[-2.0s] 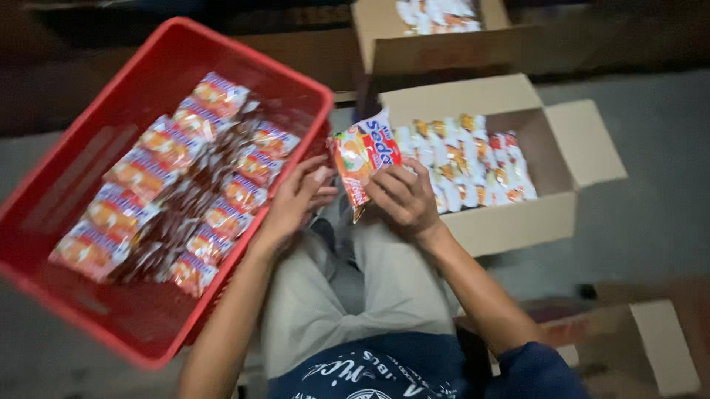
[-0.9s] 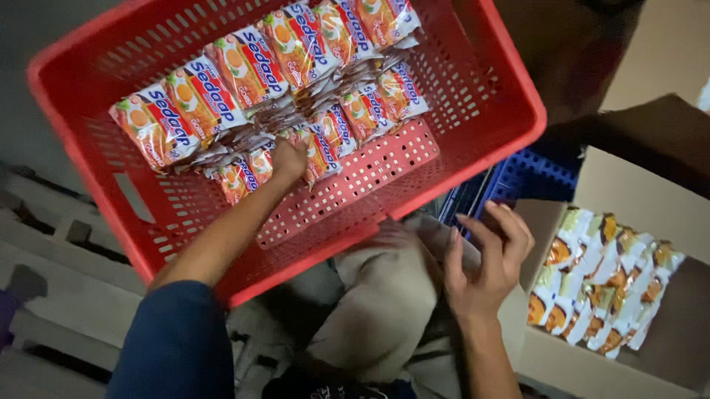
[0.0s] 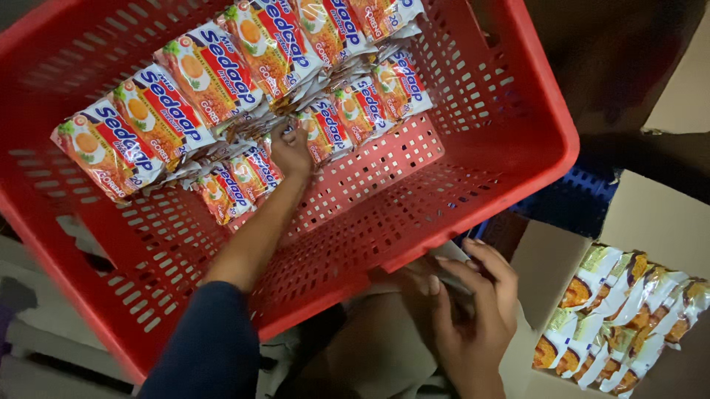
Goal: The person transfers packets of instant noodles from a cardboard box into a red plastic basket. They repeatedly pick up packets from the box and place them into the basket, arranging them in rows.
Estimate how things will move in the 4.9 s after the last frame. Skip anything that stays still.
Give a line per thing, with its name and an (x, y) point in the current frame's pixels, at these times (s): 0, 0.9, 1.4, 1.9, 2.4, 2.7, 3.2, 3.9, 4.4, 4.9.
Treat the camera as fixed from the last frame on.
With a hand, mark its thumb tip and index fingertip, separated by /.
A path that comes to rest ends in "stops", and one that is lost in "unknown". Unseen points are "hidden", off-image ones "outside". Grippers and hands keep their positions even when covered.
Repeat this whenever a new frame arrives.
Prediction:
orange and white Sedaap noodle packet: hidden hidden hidden hidden (705, 326) (705, 326) outside outside outside outside
left hand: (305, 122)/(287, 123) (362, 160)/(349, 123) (343, 147)/(372, 118) (405, 159)/(398, 116) (579, 301)/(569, 221) (569, 310)/(594, 248) (563, 295)/(592, 239) (560, 296)/(587, 244) (530, 316)/(571, 294) (475, 379)/(467, 288)
right hand: (439, 284)/(445, 268) (423, 283)/(430, 260) (429, 285)/(432, 261) (512, 364)/(516, 339) outside outside outside/(698, 322) (690, 354)/outside outside outside

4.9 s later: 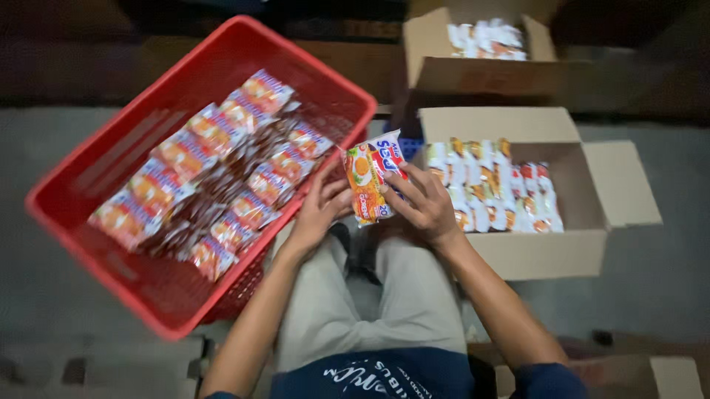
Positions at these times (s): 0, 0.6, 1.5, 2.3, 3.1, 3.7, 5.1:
orange and white Sedaap noodle packet: (375, 175) (241, 191) (230, 220) (233, 200) (228, 193) (232, 202) (250, 201)
left hand: (350, 198)/(333, 165) (238, 200)/(204, 182) (224, 226)/(217, 228) (252, 211)/(238, 200) (246, 214)/(242, 185) (244, 222)/(247, 191) (358, 168)/(356, 132)
right hand: (390, 199)/(383, 195) (334, 179)/(324, 164) (305, 194)/(302, 181) (308, 201)/(305, 188) (302, 214)/(301, 199) (301, 206)/(298, 192) (504, 198)/(511, 193)

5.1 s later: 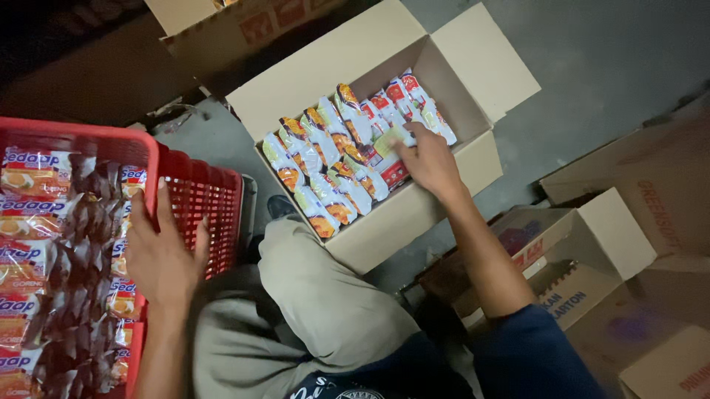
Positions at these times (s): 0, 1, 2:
orange and white Sedaap noodle packet: (390, 153) (218, 241) (205, 305)
left hand: (201, 226)/(161, 190) (121, 294)/(106, 270) (203, 302)/(190, 297)
right hand: (396, 148)/(403, 133) (237, 277)/(232, 281) (162, 387)/(129, 371)

